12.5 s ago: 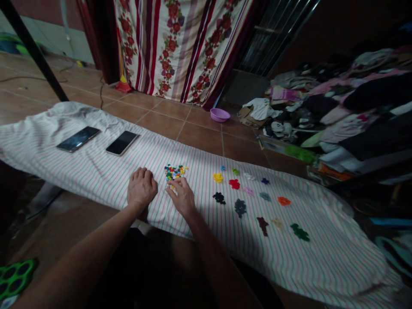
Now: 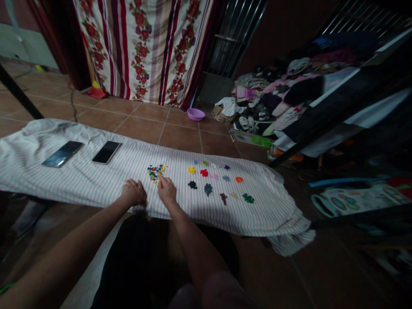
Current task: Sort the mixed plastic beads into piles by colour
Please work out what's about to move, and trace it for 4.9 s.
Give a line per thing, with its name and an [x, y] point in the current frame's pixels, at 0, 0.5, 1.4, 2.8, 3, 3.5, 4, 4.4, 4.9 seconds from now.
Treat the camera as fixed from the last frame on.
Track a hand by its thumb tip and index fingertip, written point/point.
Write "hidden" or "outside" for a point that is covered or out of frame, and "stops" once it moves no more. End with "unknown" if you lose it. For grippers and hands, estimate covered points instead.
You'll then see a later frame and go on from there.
small yellow bead: [159, 179] [164, 179] [193, 167] hidden hidden hidden hidden hidden hidden
right hand: [160, 182]/[158, 176] [167, 182]/[163, 179] [197, 169]/[191, 166] [179, 170]/[175, 169] [166, 175]/[163, 175] [155, 181]/[151, 180] [159, 179]/[156, 176] stops

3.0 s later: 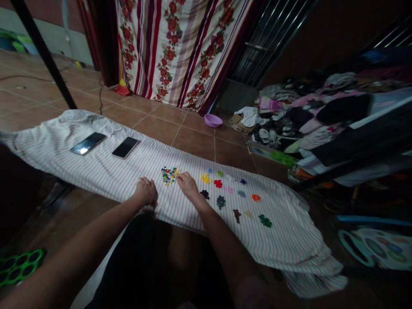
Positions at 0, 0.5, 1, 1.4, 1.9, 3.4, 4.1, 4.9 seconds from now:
small light blue bead: hidden hidden hidden hidden [170, 179] [213, 170] stops
right hand: [179, 179]/[176, 178] [167, 184]/[163, 182] [171, 183]/[168, 179] [169, 181]/[169, 178] [170, 183]/[169, 180] [215, 172]/[211, 170] [212, 174]/[209, 168] [211, 172]/[209, 166]

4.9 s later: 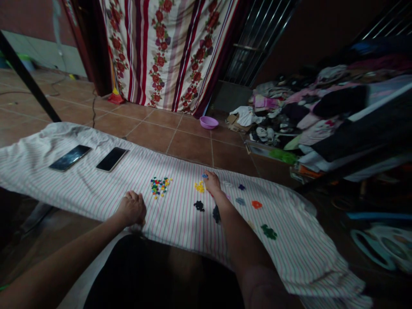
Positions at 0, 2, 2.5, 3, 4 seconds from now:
right hand: [206, 179]/[204, 172] [208, 188]/[203, 185] [214, 181]/[208, 180] [174, 190]/[170, 187] [177, 190]/[175, 187]

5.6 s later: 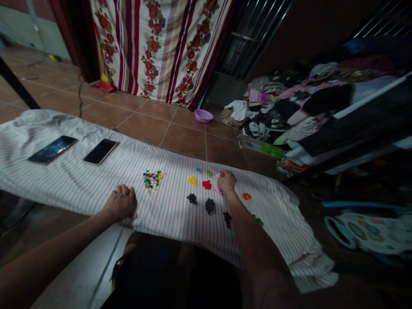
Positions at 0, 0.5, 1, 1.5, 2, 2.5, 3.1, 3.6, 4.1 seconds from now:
small white bead: hidden hidden hidden hidden [156, 183] [170, 183] [223, 176] hidden hidden
right hand: [224, 176]/[219, 173] [166, 181]/[161, 179] [157, 185]/[151, 184] [157, 187]/[153, 185] [157, 186]/[157, 187] [171, 185]/[170, 185] [227, 177]/[223, 174] [227, 179]/[223, 175] [171, 189]/[166, 186]

